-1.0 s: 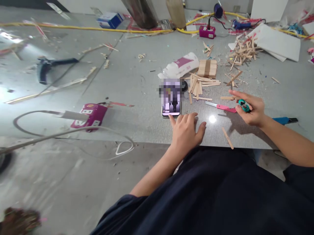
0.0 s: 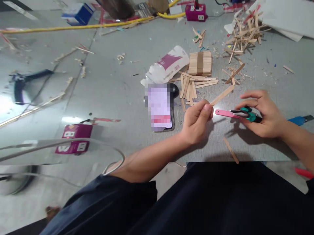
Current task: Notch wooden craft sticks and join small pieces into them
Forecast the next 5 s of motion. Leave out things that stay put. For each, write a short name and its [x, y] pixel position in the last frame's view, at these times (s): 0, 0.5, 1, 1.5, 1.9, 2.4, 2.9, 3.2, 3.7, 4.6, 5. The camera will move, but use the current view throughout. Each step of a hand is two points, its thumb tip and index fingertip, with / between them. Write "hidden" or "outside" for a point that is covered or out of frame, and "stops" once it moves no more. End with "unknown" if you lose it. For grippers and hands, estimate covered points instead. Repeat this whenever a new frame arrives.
notched wooden craft stick: [220, 97] [216, 99] [215, 97] [216, 99] [210, 95] [209, 95] [210, 95] [211, 96] [219, 103] [215, 105] [219, 111]
wooden craft stick: [231, 150] [231, 150] [231, 150] [231, 150] [231, 150] [231, 150] [228, 143] [227, 139] [229, 112] [230, 110] [231, 115]
green-handled needle-nose pliers: [248, 114] [240, 114] [241, 112] [241, 112] [241, 108] [235, 112] [235, 106] stops
left hand: [210, 105]/[208, 121] [210, 109]/[216, 122] [212, 109]/[220, 118] [213, 110]/[221, 117] [209, 106]/[214, 116] [208, 101]/[207, 119] [209, 101]/[213, 113] [211, 102]/[211, 117] [218, 109]/[216, 123] [222, 112]/[217, 127] [224, 115]/[218, 132]
right hand: [239, 120]/[234, 104] [239, 120]/[234, 114] [237, 117]/[236, 114] [236, 118]/[235, 115] [239, 114]/[239, 109] [230, 130]/[234, 121] [233, 139]/[238, 145] [233, 133]/[234, 138] [235, 115]/[233, 111] [235, 113]/[235, 112] [235, 115]/[234, 115]

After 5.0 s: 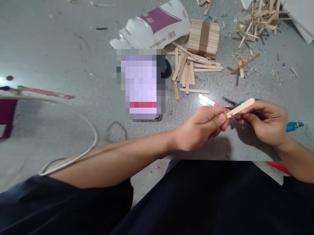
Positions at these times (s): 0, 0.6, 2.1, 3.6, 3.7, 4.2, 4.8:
notched wooden craft stick: [236, 110] [241, 120] [246, 110] [207, 80] [205, 82] [200, 86] [201, 88]
wooden craft stick: [240, 115] hidden hidden [233, 133] stops
green-handled needle-nose pliers: [238, 103] [238, 103] [238, 103] [252, 101] [253, 108] stops
left hand: [237, 116]/[222, 132] [242, 124]/[217, 136] [247, 127]/[233, 128] [236, 100]/[216, 104] [236, 101]/[214, 105] [236, 103]/[214, 107] [233, 103]/[215, 111]
right hand: [241, 114]/[240, 114] [239, 124]/[237, 123] [241, 116]/[241, 117] [247, 113]/[250, 94] [245, 119]/[251, 97] stops

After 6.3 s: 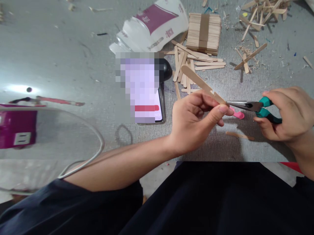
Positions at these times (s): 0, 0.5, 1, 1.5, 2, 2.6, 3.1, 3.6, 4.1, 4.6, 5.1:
notched wooden craft stick: [205, 87] [202, 91] [216, 104] [216, 91] [214, 80] [222, 90] [228, 96] [243, 119] [230, 99] [235, 102] [235, 101]
green-handled needle-nose pliers: [257, 106] [256, 107] [257, 107] [260, 104] [256, 97] [243, 100] [250, 93] stops
left hand: [236, 106]/[217, 114] [234, 106]/[220, 114] [223, 105]/[223, 112] [224, 106]/[220, 111] [232, 102]/[218, 110] [225, 109]/[221, 117] [228, 117]/[222, 124] [235, 131]/[232, 138] [228, 111]/[226, 118] [228, 114]/[228, 119] [228, 112]/[227, 116]
right hand: [254, 119]/[261, 95] [253, 119]/[260, 96] [254, 120]/[262, 96] [256, 118]/[265, 98] [252, 111]/[260, 91] [240, 111]/[244, 98] [237, 126]/[240, 122] [238, 124]/[241, 126] [258, 122]/[266, 114] [232, 112]/[233, 113] [233, 115]/[240, 116]

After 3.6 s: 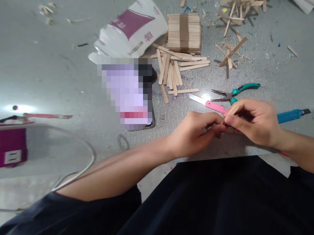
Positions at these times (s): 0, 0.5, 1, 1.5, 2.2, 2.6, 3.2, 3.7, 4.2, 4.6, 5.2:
notched wooden craft stick: [230, 115] [215, 96] [220, 99] [219, 97] [206, 82] [204, 82] [213, 88] [219, 95] [218, 96] [219, 93] [222, 99]
pink-handled craft knife: [211, 105] [211, 105] [218, 107] [222, 109] [223, 98] [219, 103] [238, 98] [230, 104] [231, 101] [235, 102] [228, 104]
left hand: [223, 128]/[221, 134] [214, 109]/[212, 116] [214, 111]/[215, 116] [213, 109]/[213, 114] [202, 89]/[201, 102] [200, 88]/[200, 102] [210, 103]/[209, 107] [214, 108]/[212, 114] [214, 107]/[211, 114] [216, 104]/[213, 109] [227, 113]/[217, 118]
right hand: [223, 120]/[228, 122] [248, 116]/[256, 108] [222, 109]/[224, 109] [224, 112]/[231, 112] [227, 105]/[230, 103] [230, 106]/[228, 107] [241, 104]/[235, 103] [239, 106]/[237, 106] [239, 106]/[237, 105] [240, 103]/[239, 106] [232, 108]/[230, 108]

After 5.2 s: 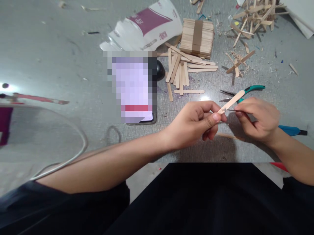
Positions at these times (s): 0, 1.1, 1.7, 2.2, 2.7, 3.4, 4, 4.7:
notched wooden craft stick: [229, 104] [229, 111] [233, 123] [235, 128] [237, 134] [234, 135] [234, 136] [234, 123]
pink-handled craft knife: [235, 110] [239, 113] [233, 120] [234, 121] [233, 123] [233, 125] [231, 126] hidden
left hand: [232, 119]/[221, 122] [224, 121]/[216, 126] [227, 125]/[217, 129] [226, 128]/[220, 133] [230, 134]/[222, 134] [226, 134]/[228, 130] [226, 135]/[226, 133] [227, 130]/[229, 122]
right hand: [235, 114]/[234, 114] [242, 113]/[240, 115] [235, 125]/[237, 121] [233, 129]/[237, 125] [235, 127]/[234, 126] [232, 130]/[233, 130] [232, 135]/[232, 134] unknown

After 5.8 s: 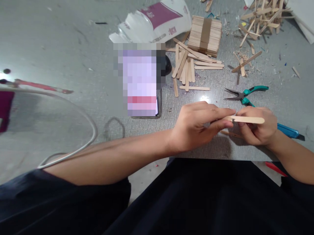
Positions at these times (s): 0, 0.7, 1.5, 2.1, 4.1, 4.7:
notched wooden craft stick: [240, 119] [243, 127] [243, 134] [243, 126] [246, 134] [245, 132]
left hand: [237, 128]/[237, 116] [237, 134]/[241, 123] [236, 137]/[239, 130] [236, 134]/[237, 127] [235, 138]/[240, 130] [235, 136]/[238, 131]
right hand: [237, 122]/[235, 122] [235, 129]/[237, 130] [236, 135]/[236, 134] [235, 128]/[239, 132] unknown

